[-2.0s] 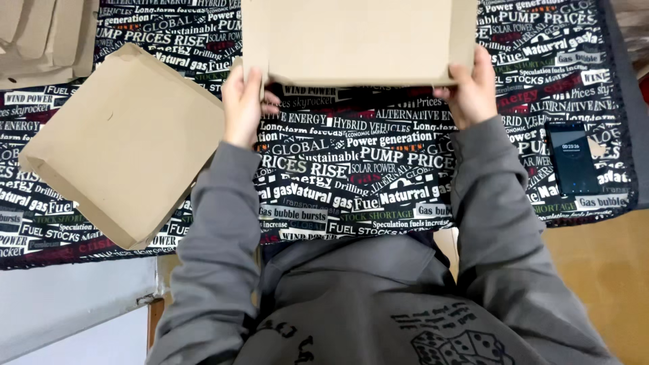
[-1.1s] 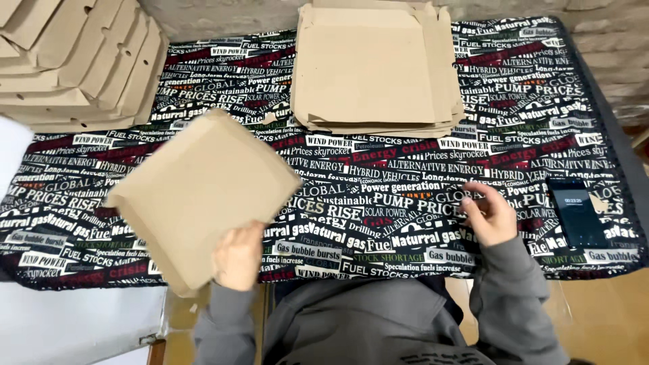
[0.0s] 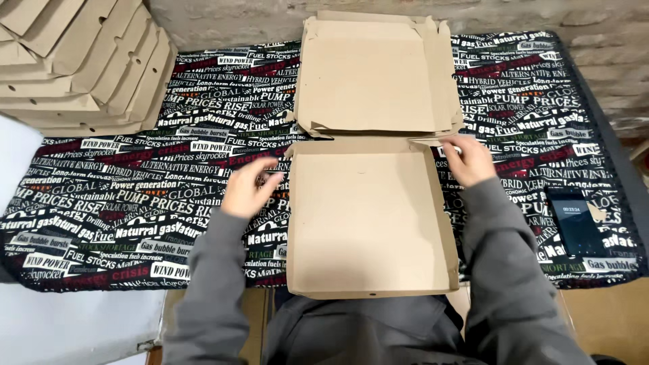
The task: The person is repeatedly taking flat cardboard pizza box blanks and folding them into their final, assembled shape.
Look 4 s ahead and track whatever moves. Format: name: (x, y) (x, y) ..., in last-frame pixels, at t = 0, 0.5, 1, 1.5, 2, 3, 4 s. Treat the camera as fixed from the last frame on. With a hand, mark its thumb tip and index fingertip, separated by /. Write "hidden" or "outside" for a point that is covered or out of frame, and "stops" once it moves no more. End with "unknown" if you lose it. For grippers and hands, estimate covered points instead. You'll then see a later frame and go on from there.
left hand: (283, 176)/(278, 162) (294, 153)/(291, 140) (288, 192)/(274, 173) (294, 293)/(282, 267) (293, 293)/(284, 264) (288, 285)/(287, 280) (282, 285)/(292, 283)
right hand: (444, 144)/(440, 139) (415, 146)/(413, 141) (438, 152)/(438, 136) (455, 289)/(451, 271) (450, 297)/(449, 260) (448, 293)/(450, 265) (453, 293)/(449, 272)

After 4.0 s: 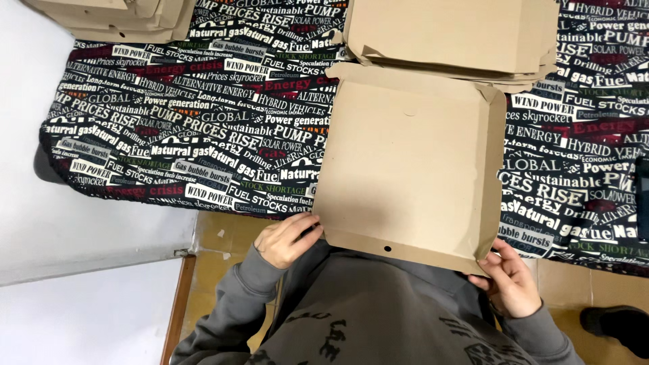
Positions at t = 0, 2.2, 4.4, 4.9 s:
brown cardboard pizza box half: (411, 167) (446, 67) outside outside
left hand: (310, 228)/(320, 228) (316, 152)/(326, 145) outside outside
right hand: (485, 260)/(485, 239) (538, 179)/(556, 150) unknown

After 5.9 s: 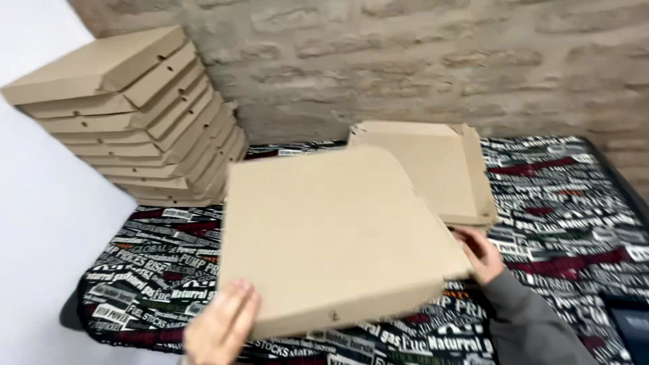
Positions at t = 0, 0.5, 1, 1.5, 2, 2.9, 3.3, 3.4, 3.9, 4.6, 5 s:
brown cardboard pizza box half: (330, 238) (393, 296) (295, 236) (235, 250) (238, 252) stops
brown cardboard pizza box half: hidden (490, 354) (389, 290) (388, 297) (382, 302) (395, 297) (370, 278) (369, 267) (395, 238) (398, 177) (390, 185)
left hand: (248, 319)/(255, 295) (318, 362)/(324, 331) (255, 325)/(255, 313) (229, 309)/(193, 310) (326, 243)/(330, 240) (319, 352)/(308, 326) (300, 353)/(306, 346) (302, 337)/(299, 321) (327, 271)/(327, 254) (355, 220)/(339, 205) (261, 317)/(268, 305)
right hand: (461, 244)/(457, 231) (471, 232)/(463, 222) (455, 243)/(451, 226) (459, 254)/(454, 235) (463, 255)/(456, 233) (472, 249)/(465, 231) (481, 238)/(475, 222) (487, 235)/(481, 218) (540, 224)/(509, 215) (493, 227)/(491, 222) (477, 233)/(474, 230)

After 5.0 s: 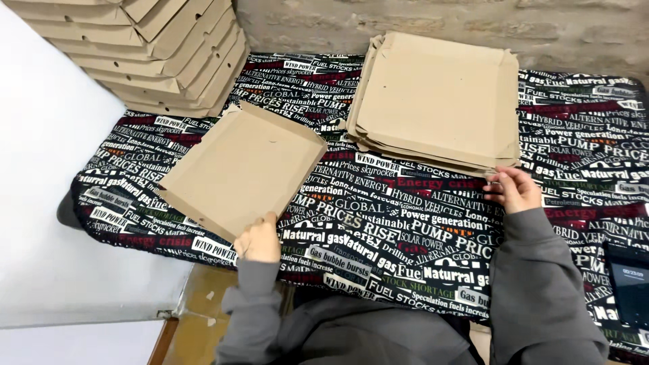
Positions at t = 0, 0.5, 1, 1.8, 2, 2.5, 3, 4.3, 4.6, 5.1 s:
brown cardboard pizza box half: (244, 172) (344, 238) (375, 233) (384, 239) (376, 221) (367, 169) (367, 172) (366, 173) (387, 158) (401, 143)
left hand: (267, 235)/(273, 225) (413, 357)/(429, 326) (400, 353)/(426, 323) (344, 163)/(346, 159) (321, 147)/(321, 144) (284, 136)/(283, 134) (285, 136)/(283, 134) (284, 134)/(283, 133) (286, 140)/(282, 136) (316, 148)/(315, 148)
right hand: (501, 175)/(498, 171) (462, 188)/(455, 178) (457, 183)/(449, 179) (473, 185)/(473, 172) (468, 184)/(464, 179) (472, 186)/(463, 179) (468, 195)/(461, 188) (461, 187)/(464, 187) (494, 173)/(477, 173) (465, 190)/(460, 189)

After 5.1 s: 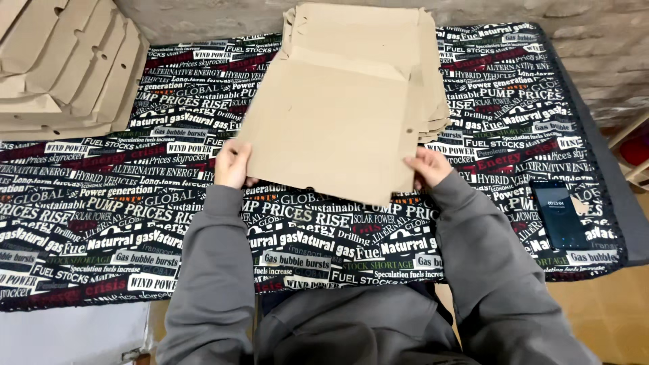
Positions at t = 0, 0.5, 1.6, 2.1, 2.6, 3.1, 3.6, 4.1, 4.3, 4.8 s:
brown cardboard pizza box half: (333, 124) (358, 75) (363, 68) stops
brown cardboard pizza box half: hidden hidden outside outside outside (374, 166) (368, 195) (169, 151) (143, 177) (164, 189)
brown cardboard pizza box half: hidden hidden hidden hidden hidden hidden hidden (360, 203) (358, 208) (363, 217)
left hand: (247, 144)/(247, 145) (279, 95)/(277, 93) outside outside outside (288, 257)/(290, 252) (298, 285)/(288, 252) (220, 253)/(191, 250) (176, 262)/(137, 258) (248, 200)/(243, 185)
right hand: (405, 158)/(401, 157) (440, 136)/(425, 158) unknown

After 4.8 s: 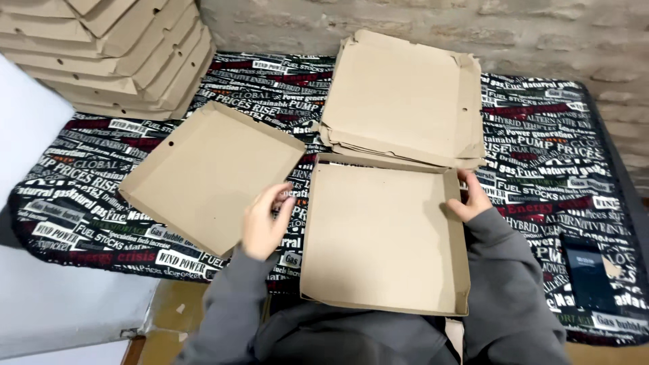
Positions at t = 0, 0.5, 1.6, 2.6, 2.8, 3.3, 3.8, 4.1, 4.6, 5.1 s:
brown cardboard pizza box half: (385, 235) (388, 237) (387, 237) (384, 236) (386, 235) (390, 238) (387, 239) (388, 227) (418, 105) (408, 105)
left hand: (289, 196)/(288, 181) (318, 160)/(320, 152) (298, 272)/(294, 251) (305, 300)/(299, 270) (307, 299)/(298, 268) (293, 300)/(303, 267) (304, 288)/(309, 272) (298, 289)/(304, 273) (321, 159)/(318, 142) (328, 128)/(319, 126)
right hand: (452, 201)/(459, 163) (455, 195)/(455, 164) (482, 220)/(484, 204) (468, 312)/(462, 298) (469, 316)/(464, 300) (475, 324)/(470, 295) (475, 326)/(480, 292) (471, 327)/(473, 304) (500, 201)/(506, 188) (466, 165)/(474, 152)

